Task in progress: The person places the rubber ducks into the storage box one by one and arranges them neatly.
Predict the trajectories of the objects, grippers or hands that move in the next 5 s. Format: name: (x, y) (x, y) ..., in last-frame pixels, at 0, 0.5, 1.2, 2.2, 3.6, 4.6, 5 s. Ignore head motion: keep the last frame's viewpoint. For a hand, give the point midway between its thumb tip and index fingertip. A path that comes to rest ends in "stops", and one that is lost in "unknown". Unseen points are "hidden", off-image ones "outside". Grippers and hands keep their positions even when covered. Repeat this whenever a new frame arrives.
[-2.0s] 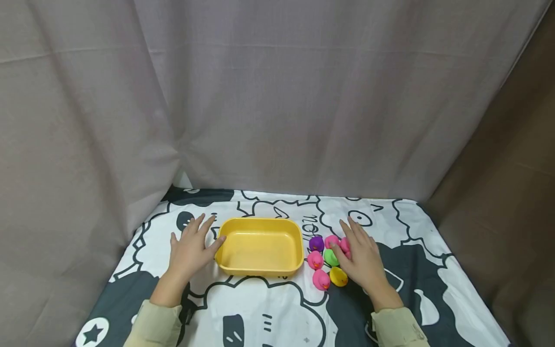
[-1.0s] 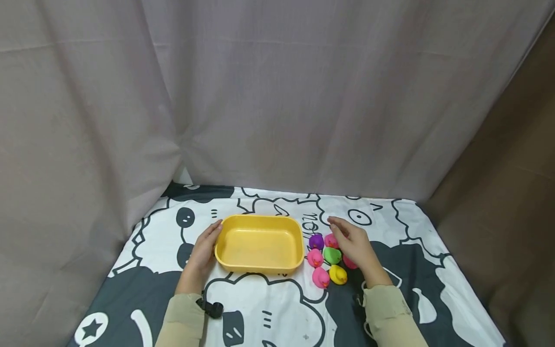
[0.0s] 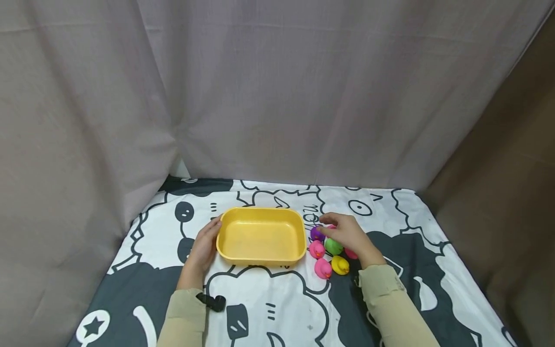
purple rubber duck: (317, 233) (316, 233) (316, 234) (317, 233) (312, 221) (263, 220) (246, 219)
right hand: (326, 223) (325, 230) (325, 231) (325, 230) (322, 217) (274, 217) (257, 215)

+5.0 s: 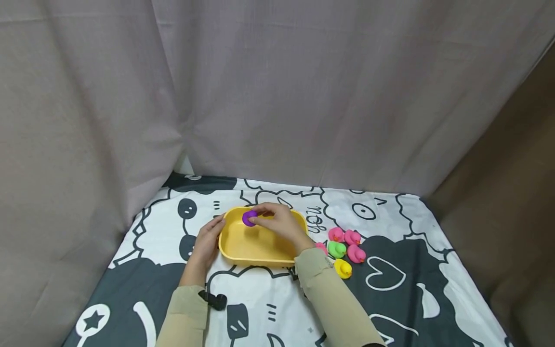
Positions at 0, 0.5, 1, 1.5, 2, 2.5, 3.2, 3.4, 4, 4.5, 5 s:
purple rubber duck: (250, 219) (238, 221) (242, 226) stops
right hand: (261, 215) (250, 217) (251, 223) (252, 223) (252, 224) (252, 226) (254, 225) (255, 225) (255, 225) (254, 221) (262, 218)

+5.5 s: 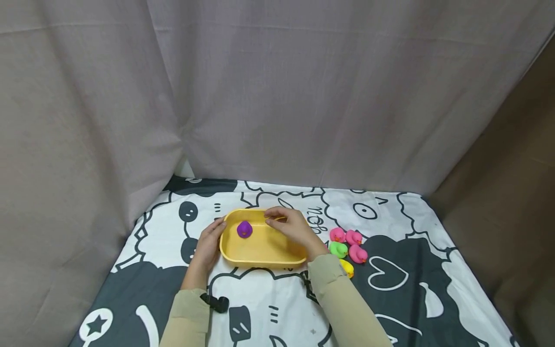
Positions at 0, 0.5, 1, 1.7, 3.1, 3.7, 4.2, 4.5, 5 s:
right hand: (275, 217) (291, 216) (309, 217) (350, 221) (347, 231) stops

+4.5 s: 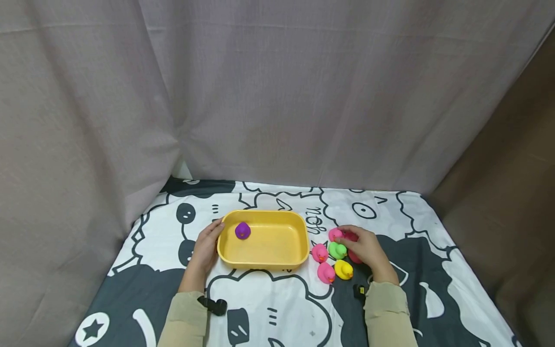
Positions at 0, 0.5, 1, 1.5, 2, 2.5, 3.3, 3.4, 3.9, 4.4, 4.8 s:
pink rubber duck: (336, 235) (336, 234) (336, 234) (337, 231) (333, 229) (330, 227) (316, 225) (312, 225) (298, 224) (289, 223) (283, 224)
right hand: (346, 232) (345, 232) (346, 230) (348, 227) (345, 226) (341, 225) (326, 225) (323, 224) (309, 222) (300, 221) (293, 222)

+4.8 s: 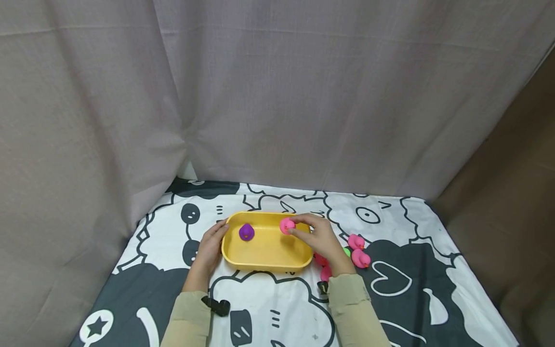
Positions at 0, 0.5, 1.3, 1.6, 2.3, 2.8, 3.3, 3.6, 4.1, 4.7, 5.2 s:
pink rubber duck: (287, 227) (278, 227) (262, 229) (262, 230) (262, 231) stops
right hand: (298, 224) (289, 226) (273, 226) (272, 227) (272, 227) (272, 228) stops

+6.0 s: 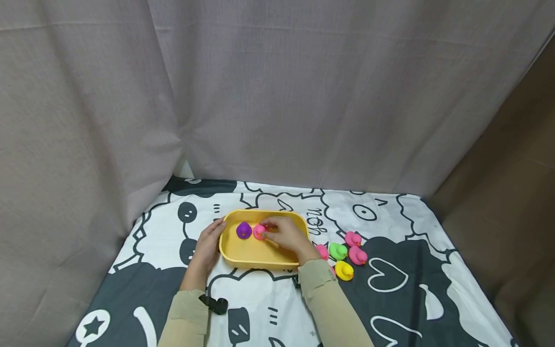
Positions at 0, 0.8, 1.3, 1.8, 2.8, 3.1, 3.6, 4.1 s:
right hand: (270, 229) (270, 227) (271, 224) (272, 221) (276, 213) (288, 211) (334, 211) (365, 225)

